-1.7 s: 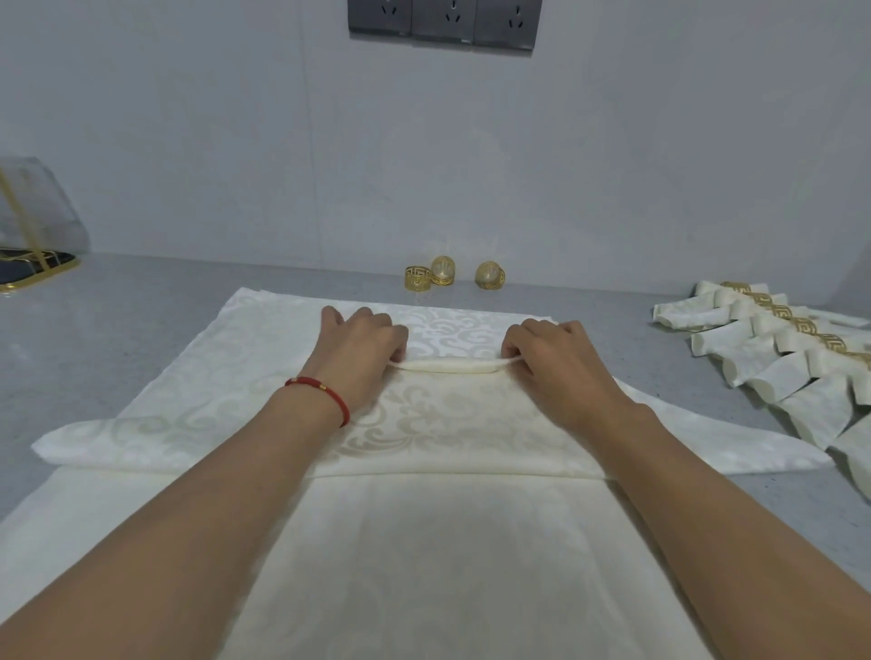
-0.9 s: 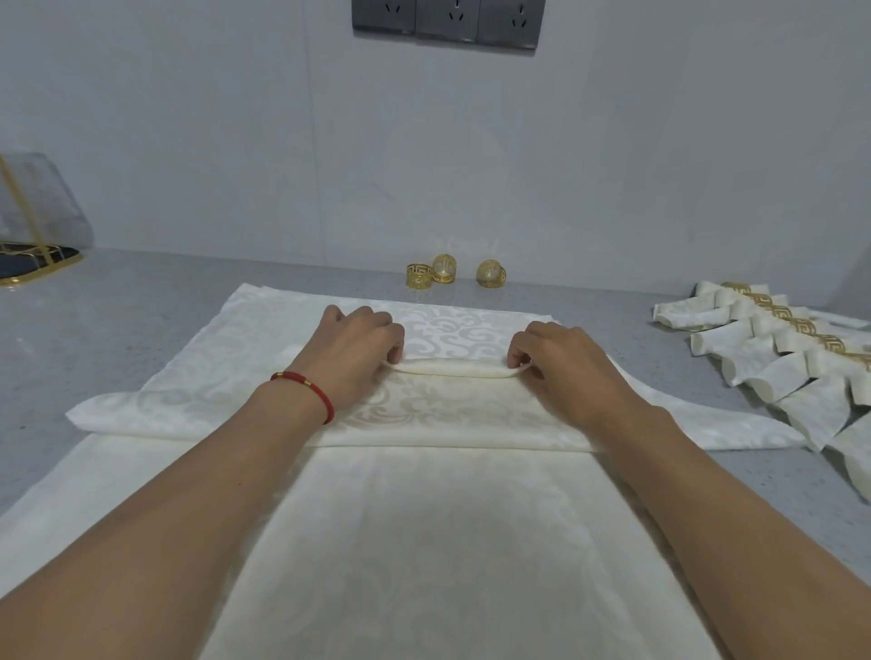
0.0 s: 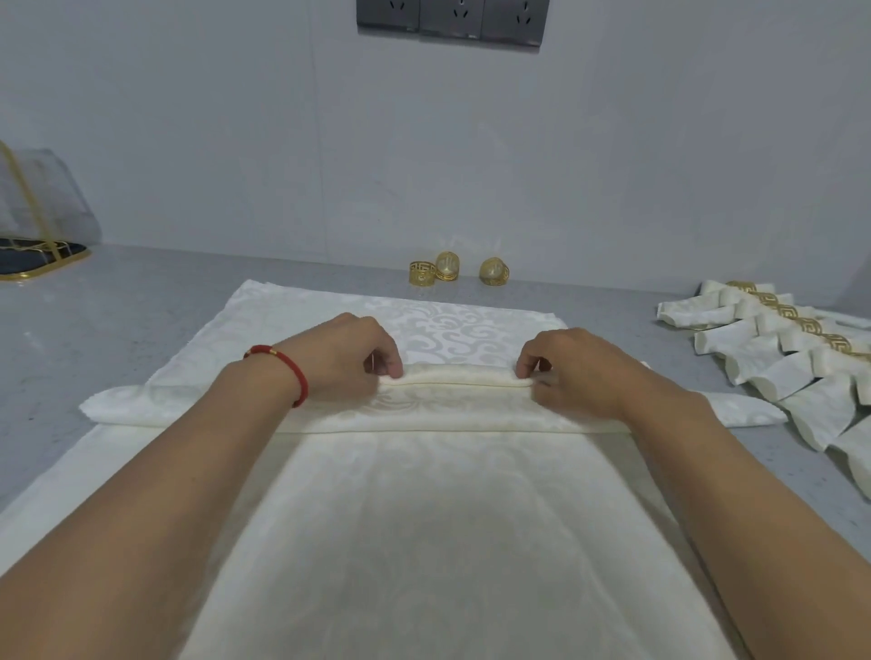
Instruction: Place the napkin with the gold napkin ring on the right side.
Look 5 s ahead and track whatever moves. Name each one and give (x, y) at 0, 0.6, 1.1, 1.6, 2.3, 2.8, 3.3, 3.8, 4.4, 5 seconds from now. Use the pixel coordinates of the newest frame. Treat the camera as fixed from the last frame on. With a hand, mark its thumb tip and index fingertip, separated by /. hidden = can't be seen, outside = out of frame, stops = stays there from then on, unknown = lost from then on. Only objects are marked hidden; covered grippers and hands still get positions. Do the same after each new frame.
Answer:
cream patterned cloth napkin: (452, 397) (452, 390) (452, 393) (449, 406) (421, 412) (416, 411) (411, 412) (451, 408) (468, 414) (488, 420)
left hand: (367, 370)/(399, 377) (360, 362)/(391, 370) (376, 371)/(385, 371) (408, 369)/(396, 375) (410, 407)/(394, 403) (408, 407)/(390, 400) (420, 399)/(413, 407) (433, 412)/(418, 416) (438, 412)/(408, 406) (437, 407)/(417, 403)
right hand: (543, 379)/(523, 378) (542, 377)/(527, 379) (525, 384)/(522, 378) (504, 399)/(521, 396) (432, 393)/(460, 351) (425, 398)/(468, 343) (421, 402)/(471, 341) (450, 371)/(461, 366) (507, 403)/(546, 411) (539, 390)/(528, 414)

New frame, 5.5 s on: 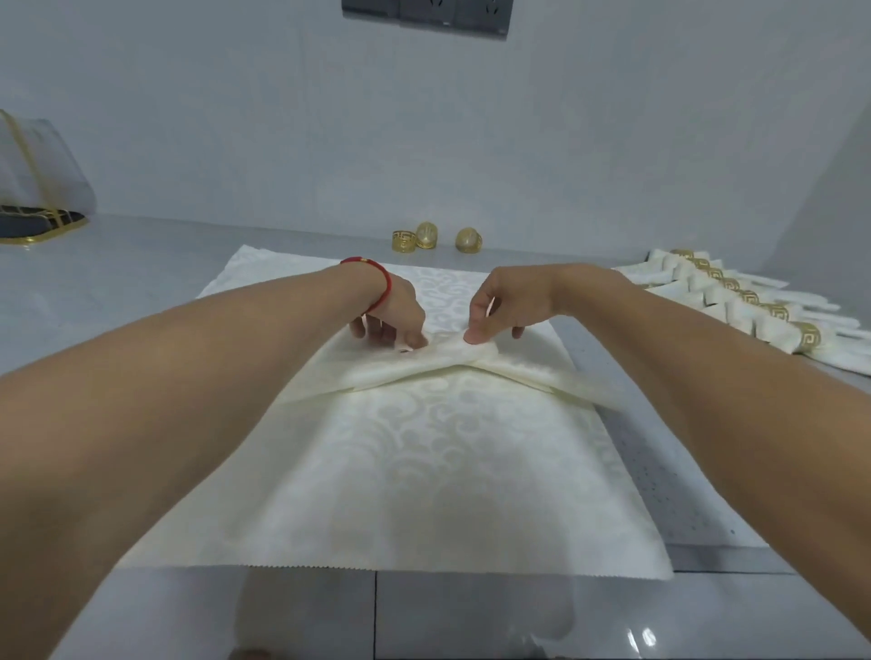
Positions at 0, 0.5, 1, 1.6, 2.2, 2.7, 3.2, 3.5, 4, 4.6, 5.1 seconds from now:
cream patterned cloth napkin: (449, 352) (440, 354) (441, 348) (451, 339) (461, 346) (407, 292) (393, 278) (396, 280) (404, 285) (403, 283) (419, 272)
gold napkin ring: (468, 241) (468, 241) (468, 241) (468, 241) (468, 241) (468, 241) (469, 233) (472, 230) (428, 267) (461, 239) (545, 284)
left hand: (415, 345)/(398, 344) (431, 336)/(424, 340) (437, 343)/(427, 329) (445, 349)/(438, 327) (450, 354)/(452, 319) (384, 300)/(375, 280) (368, 295)/(359, 283) (368, 297)/(359, 283) (372, 299)/(362, 284) stops
right hand: (465, 338)/(484, 337) (456, 342)/(478, 336) (464, 349)/(456, 335) (460, 342)/(458, 318) (466, 342)/(462, 332) (454, 261)/(449, 262) (449, 250)/(454, 244) (469, 234)/(465, 230) (489, 274)/(488, 257) (457, 244)/(449, 232) (539, 276)/(533, 276)

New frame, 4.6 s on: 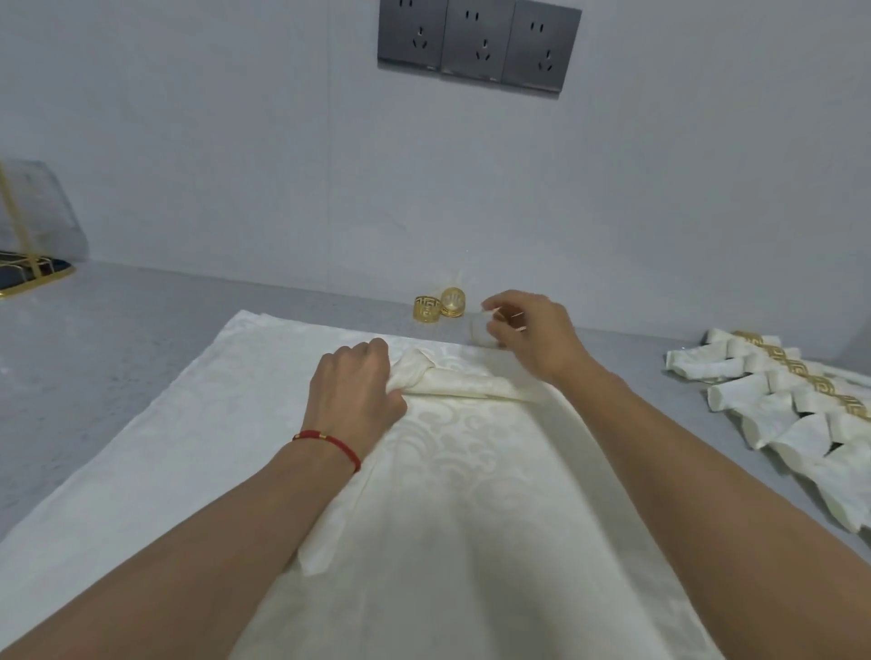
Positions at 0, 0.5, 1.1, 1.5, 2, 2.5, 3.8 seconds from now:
cream patterned cloth napkin: (429, 376) (451, 367) (470, 385) (487, 394) (496, 394) (494, 393) (497, 386)
gold napkin ring: (501, 320) (611, 391) (581, 405) (547, 427) (537, 405) (522, 412) (541, 405)
left hand: (390, 389)/(378, 373) (397, 391)/(382, 379) (420, 400)/(408, 385) (429, 407)/(425, 391) (445, 409)/(449, 397) (443, 397)/(450, 395) (447, 399)/(449, 394)
right hand: (495, 325)/(486, 310) (605, 382)/(594, 377) (572, 420)/(568, 388) (537, 455)/(549, 410) (522, 423)/(539, 388) (518, 426)/(521, 396) (537, 404)/(534, 404)

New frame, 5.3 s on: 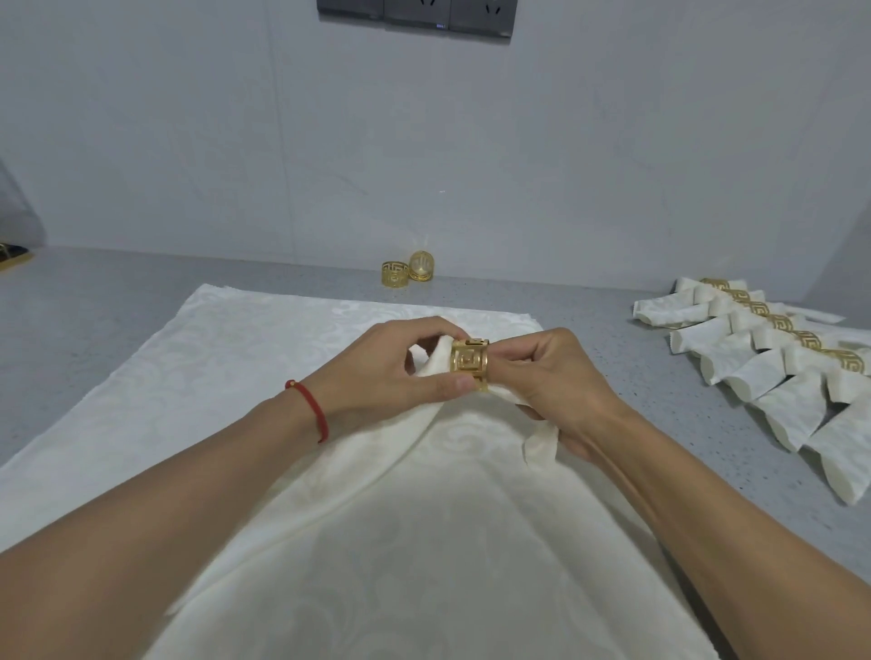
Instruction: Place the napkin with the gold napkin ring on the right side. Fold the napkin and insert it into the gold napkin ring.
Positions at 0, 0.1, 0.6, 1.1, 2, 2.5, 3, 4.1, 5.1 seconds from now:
cream patterned cloth napkin: (435, 367) (432, 361) (433, 367) (470, 342) (460, 351) (440, 348) (593, 347) outside outside
gold napkin ring: (470, 362) (465, 358) (465, 365) (443, 346) (435, 352) (470, 339) (570, 349) outside outside
left hand: (478, 376)/(476, 347) (471, 372)/(467, 349) (473, 380)/(473, 355) (445, 363)/(443, 337) (435, 355)/(436, 339) (435, 345)/(446, 320) (528, 359)/(537, 343) outside (617, 519)/(649, 495)
right hand: (470, 365)/(468, 364) (470, 361)/(465, 358) (464, 368)/(460, 357) (500, 336)/(493, 326) (516, 422)/(522, 394) (495, 333)/(493, 327) (682, 441)/(686, 439) outside (653, 553)/(629, 503)

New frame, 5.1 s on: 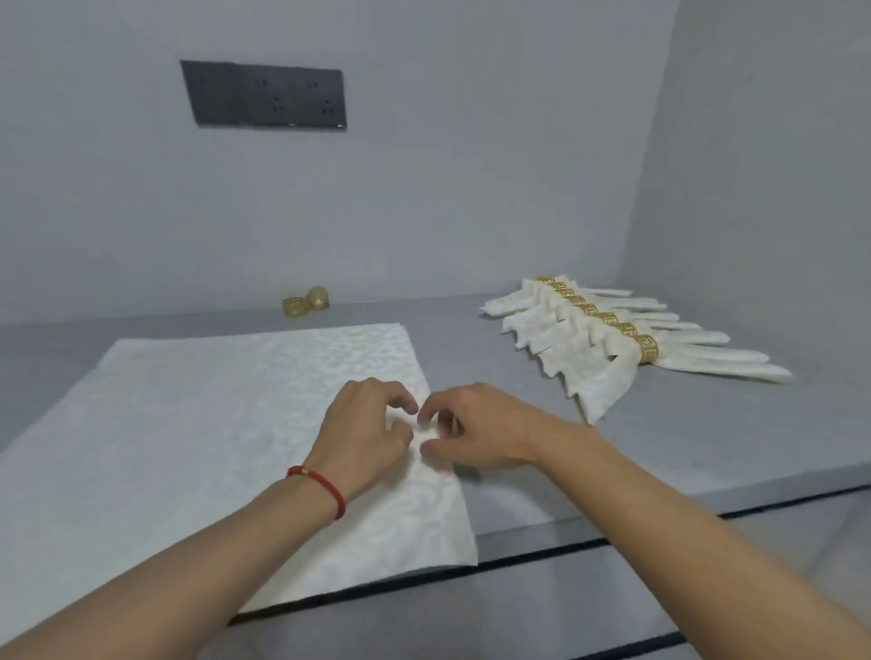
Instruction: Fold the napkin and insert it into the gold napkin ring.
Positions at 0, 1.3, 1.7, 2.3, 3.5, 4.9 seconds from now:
cream patterned cloth napkin: (245, 435) (201, 454) (172, 476) (158, 474) (233, 485) (310, 424)
left hand: (398, 426)/(420, 410) (342, 506)/(344, 458) (351, 567)/(357, 538) (268, 448)/(252, 494) (163, 589)/(130, 583) (300, 351)/(310, 338)
right hand: (422, 442)/(419, 421) (393, 484)/(396, 478) (384, 514)/(389, 499) (375, 507)/(380, 473) (332, 420)/(328, 414) (319, 346)/(323, 350)

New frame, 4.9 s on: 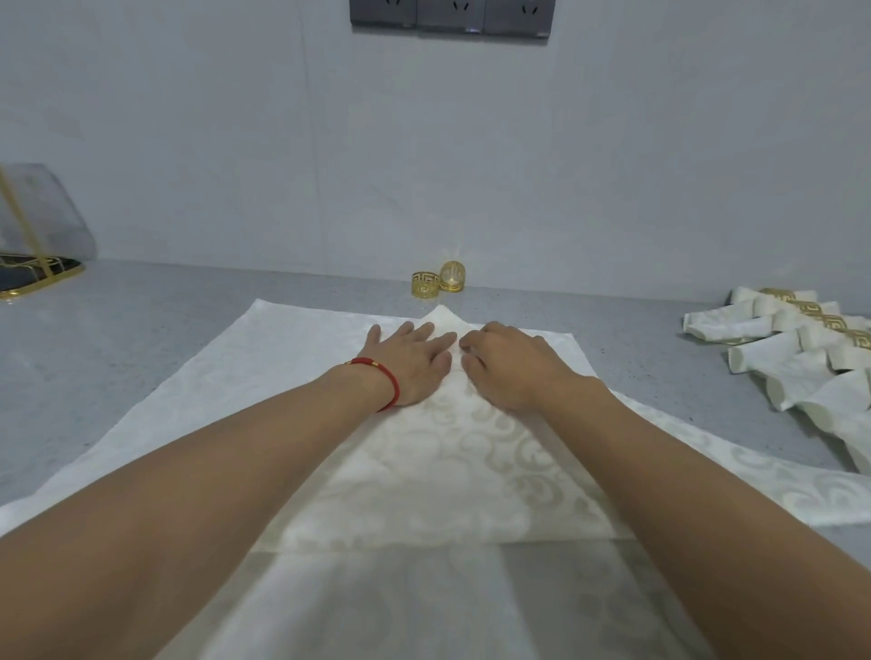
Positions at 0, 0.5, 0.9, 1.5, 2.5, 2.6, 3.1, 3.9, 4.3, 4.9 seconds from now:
cream patterned cloth napkin: (442, 449) (433, 460) (437, 452) (439, 455) (437, 456) (436, 454) (437, 455) (453, 458) (457, 456) (460, 461)
left hand: (442, 350)/(452, 331) (443, 350)/(448, 331) (427, 346)/(426, 309) (426, 330)/(435, 331) (417, 332)/(427, 339) (413, 328)/(425, 333) (404, 342)/(421, 343) (397, 352)/(417, 350) (396, 359)/(410, 357) (394, 367)/(405, 365)
right hand: (469, 348)/(467, 351) (458, 316)/(455, 322) (471, 324)/(458, 330) (478, 320)/(467, 310) (462, 333)/(461, 333) (463, 332)/(464, 336) (473, 341)/(466, 347) (499, 354)/(480, 355) (494, 357)/(493, 358) (521, 358)/(509, 349)

